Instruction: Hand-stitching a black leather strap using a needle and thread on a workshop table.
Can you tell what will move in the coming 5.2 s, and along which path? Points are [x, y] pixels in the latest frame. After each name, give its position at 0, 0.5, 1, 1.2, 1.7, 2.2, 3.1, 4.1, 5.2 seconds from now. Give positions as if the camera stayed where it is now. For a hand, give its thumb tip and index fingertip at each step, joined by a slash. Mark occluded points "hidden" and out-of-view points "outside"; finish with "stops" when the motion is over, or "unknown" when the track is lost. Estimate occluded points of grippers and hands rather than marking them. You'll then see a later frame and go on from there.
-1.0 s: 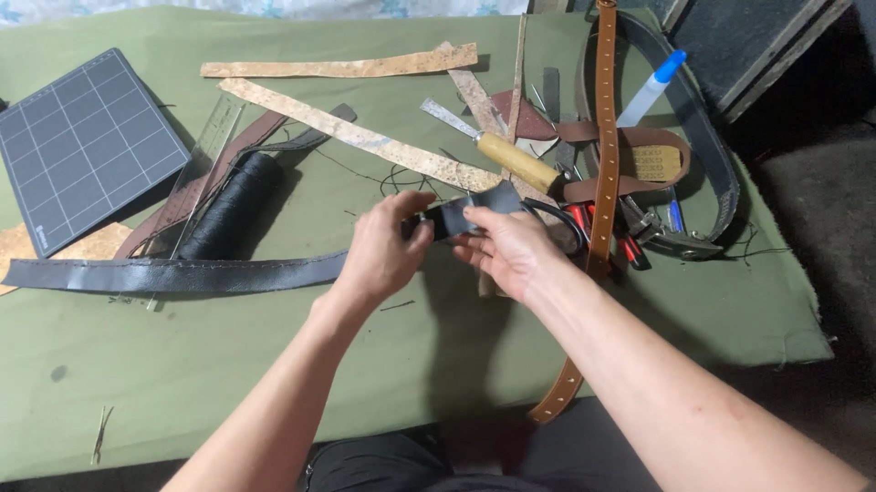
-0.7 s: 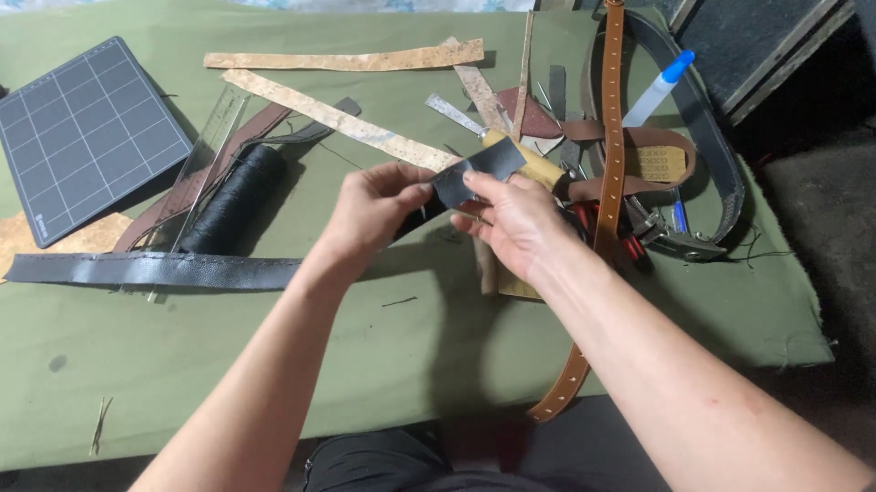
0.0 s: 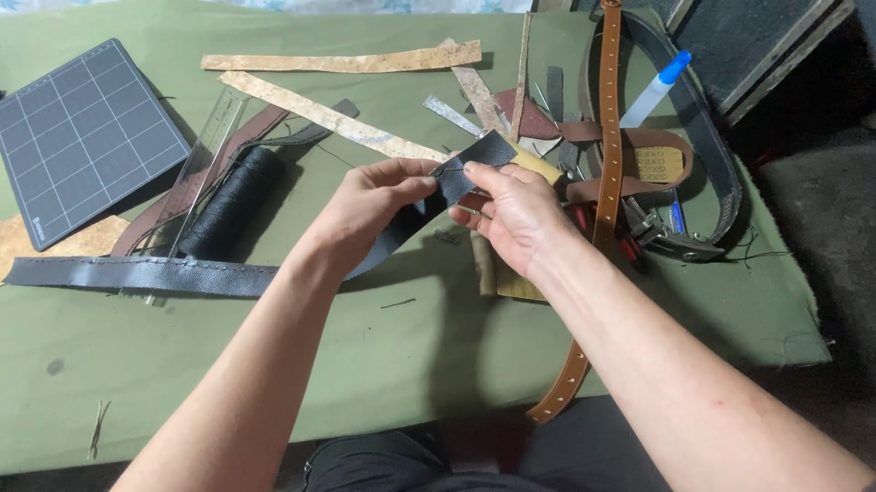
wooden-handled awl: [480, 249] [480, 249] [480, 249] [480, 249] [480, 249] [480, 249] [530, 220] [530, 171] [520, 180]
black-handled scissors: [549, 211] [549, 211] [549, 211] [549, 211] [549, 211] [549, 211] [501, 203] [514, 253] [514, 253]
left hand: [442, 184]/[446, 169] [438, 184]/[444, 181] [446, 185]/[445, 183] [451, 185]/[448, 177] [453, 182]/[450, 179] [423, 176]/[422, 180] [427, 171]/[428, 165] [434, 176]/[437, 169] [434, 177]/[437, 168]
right hand: [460, 167]/[471, 169] [466, 160]/[458, 156] [466, 153]/[463, 161] [468, 156]/[467, 163] [466, 157]/[466, 167] [496, 238]/[507, 231] [506, 216]/[522, 228] [488, 204]/[490, 188] [490, 204]/[490, 189]

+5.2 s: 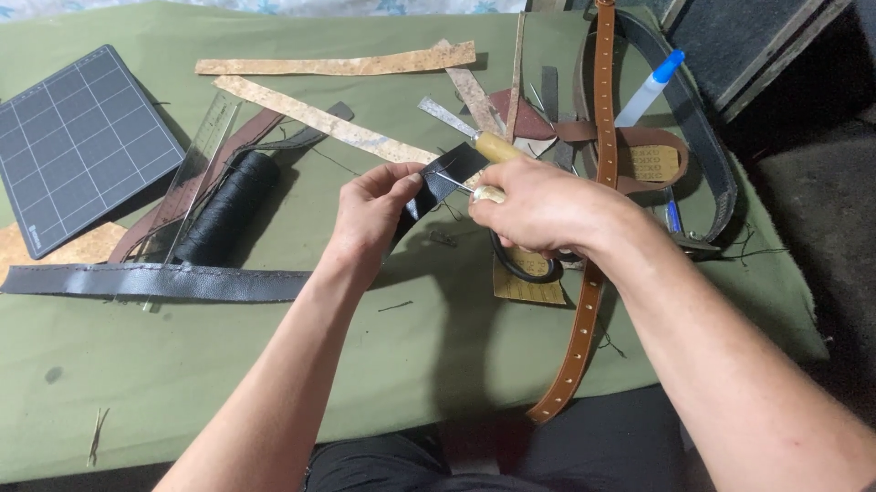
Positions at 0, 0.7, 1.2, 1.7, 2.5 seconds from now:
wooden-handled awl: [489, 195] [488, 198] [489, 196] [489, 199] [476, 213]
left hand: [426, 180]/[429, 171] [425, 185]/[430, 176] [426, 185]/[429, 177] [426, 185]/[431, 177] [430, 208]/[432, 195]
right hand: [482, 207]/[482, 192] [481, 208]/[480, 198] [483, 205]/[482, 196] [481, 210]/[481, 200] [475, 226]/[467, 198]

